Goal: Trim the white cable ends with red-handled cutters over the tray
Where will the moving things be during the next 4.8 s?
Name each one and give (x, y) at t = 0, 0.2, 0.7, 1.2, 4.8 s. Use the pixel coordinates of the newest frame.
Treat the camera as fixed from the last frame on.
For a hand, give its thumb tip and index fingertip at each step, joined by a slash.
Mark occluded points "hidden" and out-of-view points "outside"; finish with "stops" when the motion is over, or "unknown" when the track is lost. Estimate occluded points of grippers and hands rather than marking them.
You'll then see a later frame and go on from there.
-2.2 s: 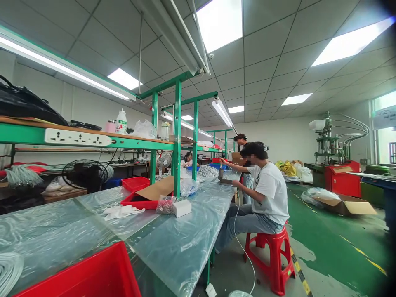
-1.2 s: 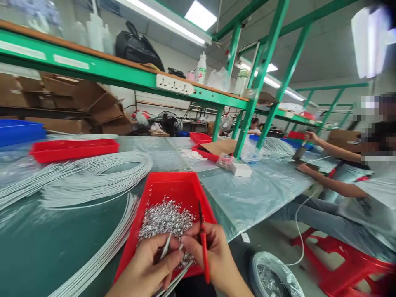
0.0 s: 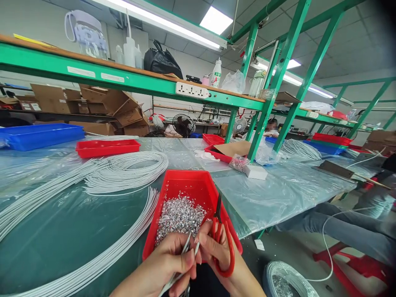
red-handled cutters: (220, 233) (224, 236) (215, 242) (224, 241) (211, 244)
bunch of white cables: (184, 260) (186, 253) (183, 261) (186, 262) (164, 242)
left hand: (199, 246)/(195, 258) (200, 239)/(195, 251) (199, 252)/(190, 260) (205, 256)/(194, 265) (175, 236)/(177, 254)
right hand: (199, 233)/(201, 246) (198, 232)/(200, 240) (203, 235)/(201, 252) (203, 242)/(206, 256) (197, 254)/(195, 233)

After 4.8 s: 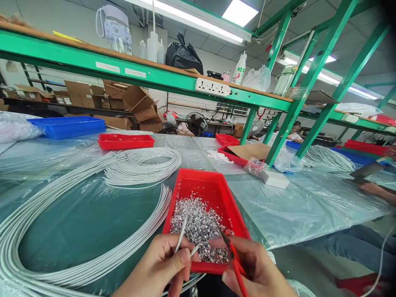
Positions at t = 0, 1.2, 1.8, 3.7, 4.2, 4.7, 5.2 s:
red-handled cutters: (234, 261) hidden (227, 246) (214, 263) (222, 239) (222, 248) (214, 260)
bunch of white cables: (181, 250) (184, 241) (190, 244) (189, 242) (189, 238) (183, 232) (186, 241)
left hand: (195, 247)/(194, 264) (200, 233)/(197, 245) (201, 239)/(194, 264) (203, 232)/(198, 250) (199, 230)/(196, 246) (193, 223)/(194, 236) (198, 233)/(198, 249)

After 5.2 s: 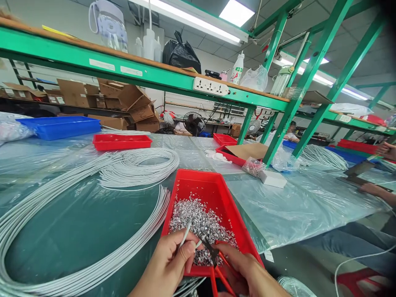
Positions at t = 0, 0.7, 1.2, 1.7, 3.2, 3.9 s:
red-handled cutters: (215, 266) (227, 253) (228, 258) hidden hidden (246, 266)
bunch of white cables: (186, 247) (191, 256) (190, 256) (191, 250) (187, 264) (203, 275)
left hand: (199, 238)/(199, 254) (207, 252)/(206, 259) (201, 250)/(200, 261) (203, 248)/(198, 253) (204, 244)/(202, 267) (209, 263)/(209, 279)
right hand: (218, 280)/(211, 244) (203, 251)/(208, 252) (204, 248)/(213, 260) unknown

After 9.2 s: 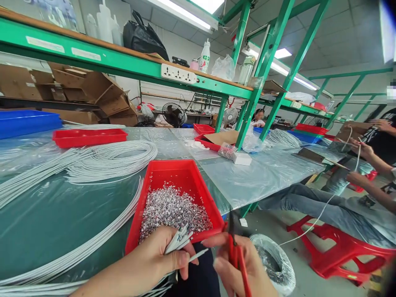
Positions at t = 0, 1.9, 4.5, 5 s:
red-handled cutters: hidden (204, 214) (200, 236) (195, 215)
bunch of white cables: (176, 247) (176, 224) (162, 220) (166, 231)

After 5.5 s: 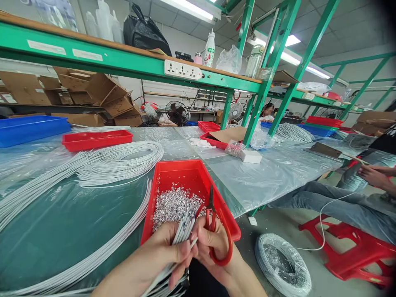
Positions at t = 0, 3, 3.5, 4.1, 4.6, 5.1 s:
red-handled cutters: (214, 223) (221, 247) (212, 237) (225, 221) (223, 226) (215, 243)
bunch of white cables: (181, 238) (179, 235) (173, 220) (174, 221) (177, 227) (179, 228)
left hand: (198, 241)/(192, 252) (191, 228)/(194, 233) (191, 214)/(191, 219) (193, 218)/(194, 222) (197, 221)/(195, 226) (195, 224)/(198, 222)
right hand: (197, 229)/(194, 243) (221, 246)/(213, 222) (213, 249)/(203, 225) (218, 227)/(214, 205) (195, 227)/(202, 222) (228, 261)/(208, 236)

